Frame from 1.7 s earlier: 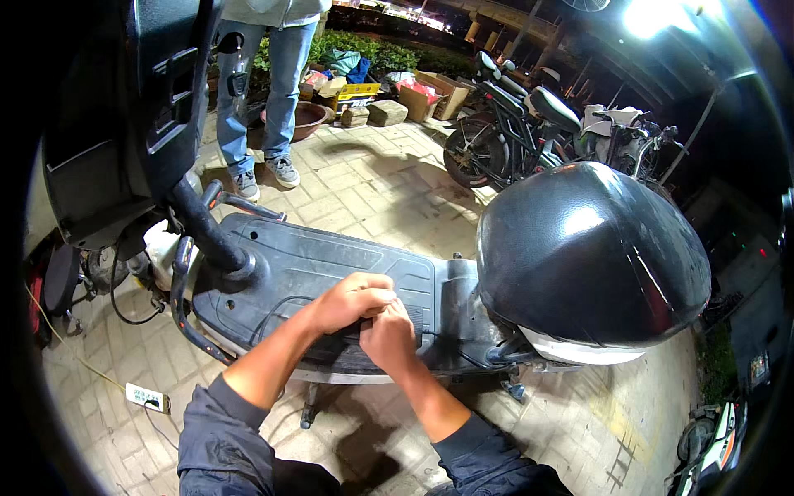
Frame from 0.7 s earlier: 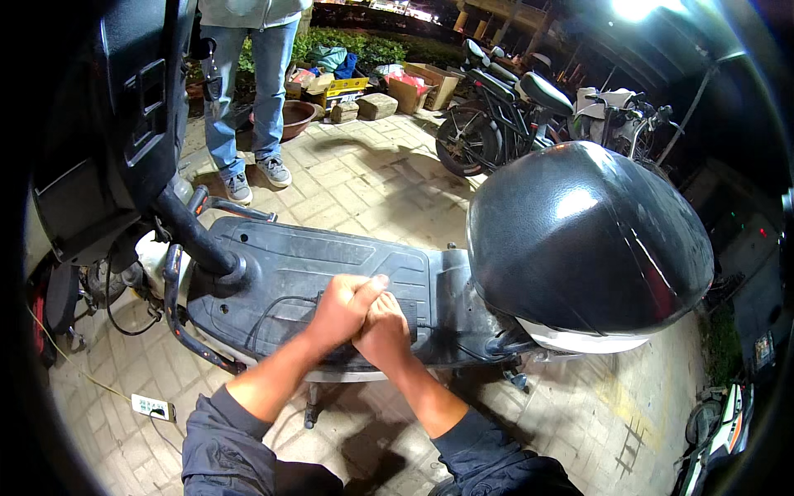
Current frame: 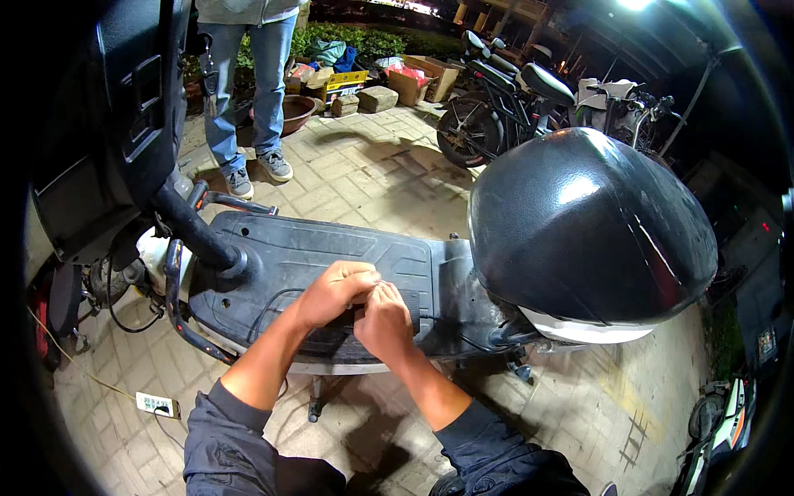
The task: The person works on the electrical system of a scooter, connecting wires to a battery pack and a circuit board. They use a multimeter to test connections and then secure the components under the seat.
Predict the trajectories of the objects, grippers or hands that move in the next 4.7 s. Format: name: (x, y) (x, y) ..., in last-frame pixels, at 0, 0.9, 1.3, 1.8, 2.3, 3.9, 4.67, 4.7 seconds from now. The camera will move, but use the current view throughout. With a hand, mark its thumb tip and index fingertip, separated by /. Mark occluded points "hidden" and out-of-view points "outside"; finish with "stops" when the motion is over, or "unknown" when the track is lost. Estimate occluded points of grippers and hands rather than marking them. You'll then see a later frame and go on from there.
left hand: (380, 272)/(369, 295) (371, 277)/(360, 308) (365, 288)/(366, 302) (355, 275)/(352, 298) (363, 270)/(349, 297) (372, 269)/(348, 298) (339, 265)/(340, 293) (343, 267)/(341, 296)
right hand: (365, 306)/(365, 292) (361, 305)/(364, 281) (364, 307)/(369, 281) (360, 304)/(363, 276) (361, 302)/(363, 273) (362, 300)/(363, 275) (373, 297)/(382, 264) (373, 298)/(383, 266)

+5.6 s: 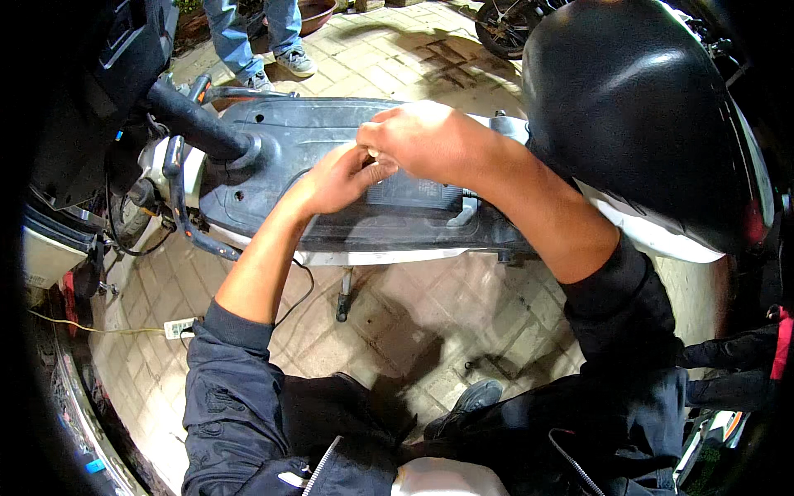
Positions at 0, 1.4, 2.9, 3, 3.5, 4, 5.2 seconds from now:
small yellowish-handled screwdriver: (375, 154) (377, 154) (379, 146) (383, 147) (406, 137) (466, 161) (457, 160)
left hand: (390, 173)/(395, 162) (381, 171)/(388, 163) (382, 166)/(387, 165) (385, 166)/(390, 166) (403, 165)/(409, 156) (457, 180)/(460, 171) (456, 176)/(449, 170)
right hand: (381, 157)/(375, 144) (379, 166)/(390, 150) (381, 157)/(390, 150) (380, 157)/(387, 148) (403, 148)/(409, 137) (472, 167)/(475, 163) (456, 168)/(460, 159)

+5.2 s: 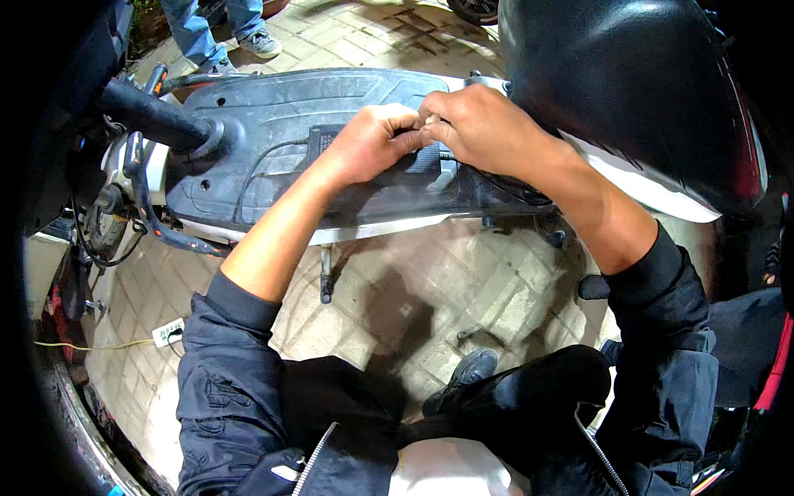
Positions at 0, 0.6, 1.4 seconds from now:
black battery charger: (376, 150) (391, 189) (364, 147)
small yellowish-handled screwdriver: (431, 122) (482, 262) (461, 230)
left hand: (432, 139)/(423, 133) (342, 209)/(343, 154) (360, 195)/(353, 142)
right hand: (430, 130)/(434, 120) (455, 214)/(447, 222) (437, 240)/(436, 191)

